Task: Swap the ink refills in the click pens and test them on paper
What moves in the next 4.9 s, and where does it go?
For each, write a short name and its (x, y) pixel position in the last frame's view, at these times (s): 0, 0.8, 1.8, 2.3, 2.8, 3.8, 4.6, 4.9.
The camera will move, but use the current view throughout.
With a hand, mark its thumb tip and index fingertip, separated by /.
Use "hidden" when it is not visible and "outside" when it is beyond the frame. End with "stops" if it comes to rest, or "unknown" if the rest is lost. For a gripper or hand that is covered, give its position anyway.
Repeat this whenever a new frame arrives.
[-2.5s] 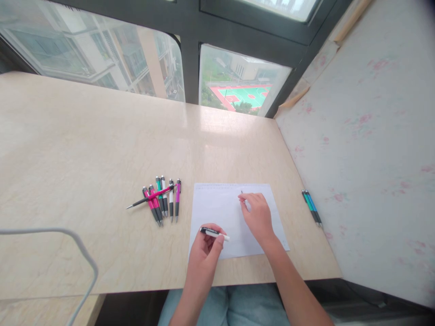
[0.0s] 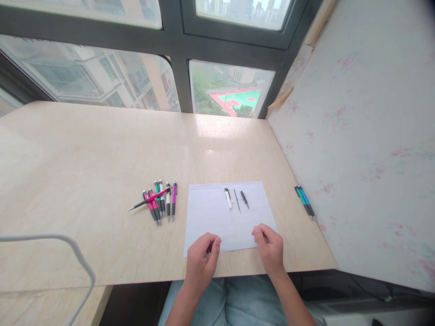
white click pen barrel: (228, 198) (228, 198) (228, 198) (222, 204) (210, 229) (206, 227) (210, 230) (213, 231)
left hand: (218, 240)/(219, 248) (224, 241)/(226, 248) (215, 239)/(219, 240) (212, 231)/(214, 226) (214, 229)/(216, 226) (209, 228)/(211, 224) (213, 231)/(216, 228) (215, 232)/(219, 229)
right hand: (256, 228)/(255, 240) (250, 229)/(249, 239) (234, 213)/(236, 212) (230, 215)/(230, 214) (225, 240)/(224, 236) (232, 226)/(229, 225) (233, 234)/(229, 236) (233, 233)/(228, 235)

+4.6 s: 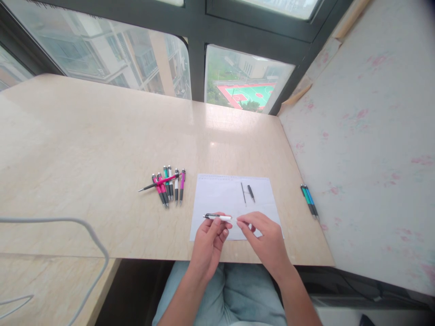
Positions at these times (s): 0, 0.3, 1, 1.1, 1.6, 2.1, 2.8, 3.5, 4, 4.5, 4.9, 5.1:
thin ink refill: (243, 193) (243, 193) (243, 193) (243, 193) (232, 198) (247, 216) (246, 228) (240, 227) (243, 222) (237, 220) stops
right hand: (242, 223)/(237, 225) (241, 223)/(236, 223) (252, 208)/(251, 203) (250, 205)/(249, 199) (244, 206)/(239, 203) (257, 229)/(253, 226) (258, 232)/(253, 232) (248, 229)/(247, 233) (238, 234)/(240, 223) (251, 194)/(246, 193) (248, 198)/(246, 198) (251, 205)/(252, 207)

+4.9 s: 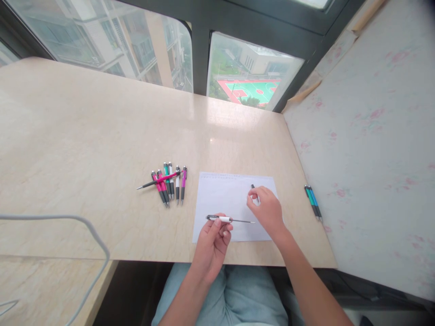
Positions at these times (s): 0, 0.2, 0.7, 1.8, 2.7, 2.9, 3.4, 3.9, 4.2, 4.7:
white click pen barrel: (219, 218) (219, 218) (222, 219) (218, 218) (218, 218) (220, 220) (227, 223) stops
black pen grip with tip: (254, 189) (254, 189) (254, 189) (254, 189) (271, 220) (267, 223) (253, 228) (251, 228) (254, 231) (252, 228)
left hand: (221, 221)/(223, 218) (221, 220)/(223, 217) (224, 221)/(225, 218) (221, 220)/(221, 217) (222, 220)/(222, 217) (224, 222)/(224, 218) (231, 226)/(231, 222) stops
right hand: (252, 198)/(250, 198) (256, 206)/(257, 208) (266, 223)/(267, 225) (256, 217)/(254, 208) (285, 223)/(281, 216) (279, 227)/(275, 223) (266, 234)/(261, 231) (263, 231)/(261, 236) (267, 228)/(263, 244) (264, 228)/(262, 239)

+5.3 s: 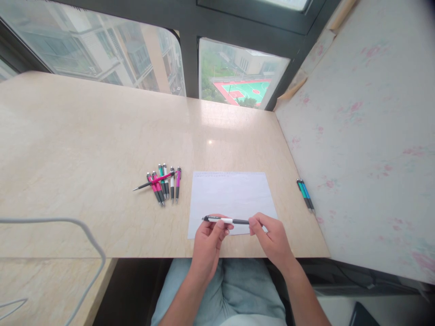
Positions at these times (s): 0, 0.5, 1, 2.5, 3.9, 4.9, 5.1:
white click pen barrel: (218, 219) (218, 220) (216, 219) (220, 219) (288, 206) (290, 209) (290, 209)
black pen grip with tip: (241, 222) (241, 222) (238, 221) (238, 236) (268, 220) stops
left hand: (222, 220)/(224, 218) (222, 220)/(224, 219) (220, 219)/(222, 218) (226, 222)/(229, 224) stops
right hand: (251, 220)/(253, 235) (251, 218)/(254, 236) (248, 223)/(247, 226) (246, 231)/(243, 249) (305, 196)/(296, 210) (306, 199)/(300, 213) (305, 199)/(301, 213)

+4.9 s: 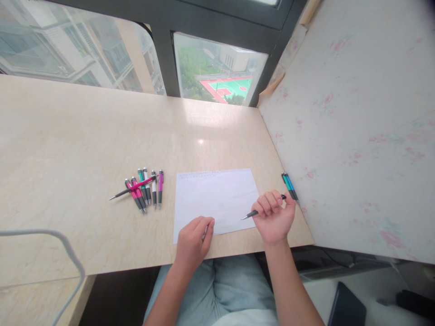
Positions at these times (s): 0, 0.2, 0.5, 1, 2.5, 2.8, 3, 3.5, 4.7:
white click pen barrel: (273, 204) (273, 204) (274, 204) (267, 207) (235, 173) (234, 173) (234, 173) (234, 173) (242, 191)
black pen grip with tip: (251, 215) (252, 215) (253, 215) (262, 212) (223, 174) (223, 174) (223, 175) (224, 174) (236, 211)
left hand: (211, 226)/(214, 225) (211, 226)/(214, 226) (210, 226)/(215, 226) (209, 225)/(214, 222) (207, 218)/(208, 209) (207, 219)/(208, 209) (207, 219)/(207, 210) (207, 219)/(208, 209) (210, 215)/(209, 206)
right hand: (286, 194)/(282, 207) (286, 193)/(283, 207) (289, 194)/(284, 208) (268, 191)/(262, 199) (219, 168)/(224, 178) (219, 168)/(223, 178) (219, 168)/(224, 178) (220, 168)/(226, 178) (233, 195)/(244, 178)

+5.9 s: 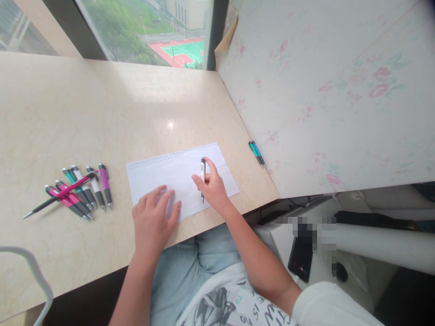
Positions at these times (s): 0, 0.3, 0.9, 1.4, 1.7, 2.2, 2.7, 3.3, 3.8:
white click pen barrel: (203, 170) (203, 169) (238, 159) (245, 153) (246, 151) (248, 148) (247, 149) (245, 153) (245, 153)
black pen grip with tip: (203, 192) (204, 194) (236, 171) (251, 161) (252, 160) (254, 157) (253, 158) (251, 164) (251, 164)
left hand: (176, 202)/(173, 193) (176, 202)/(173, 193) (176, 203)/(173, 194) (175, 204)/(173, 195) (174, 204)/(173, 194) (174, 204)/(172, 195) (174, 204)/(172, 195) (134, 201)/(136, 191) (110, 188)/(108, 184)
right hand: (193, 177)/(204, 158) (201, 178)/(205, 159) (239, 167)/(239, 162) (250, 160)/(251, 158) (252, 160)/(253, 162) (254, 158)/(256, 159) (255, 157)/(256, 159) (207, 192)/(204, 192) (206, 199)/(202, 200)

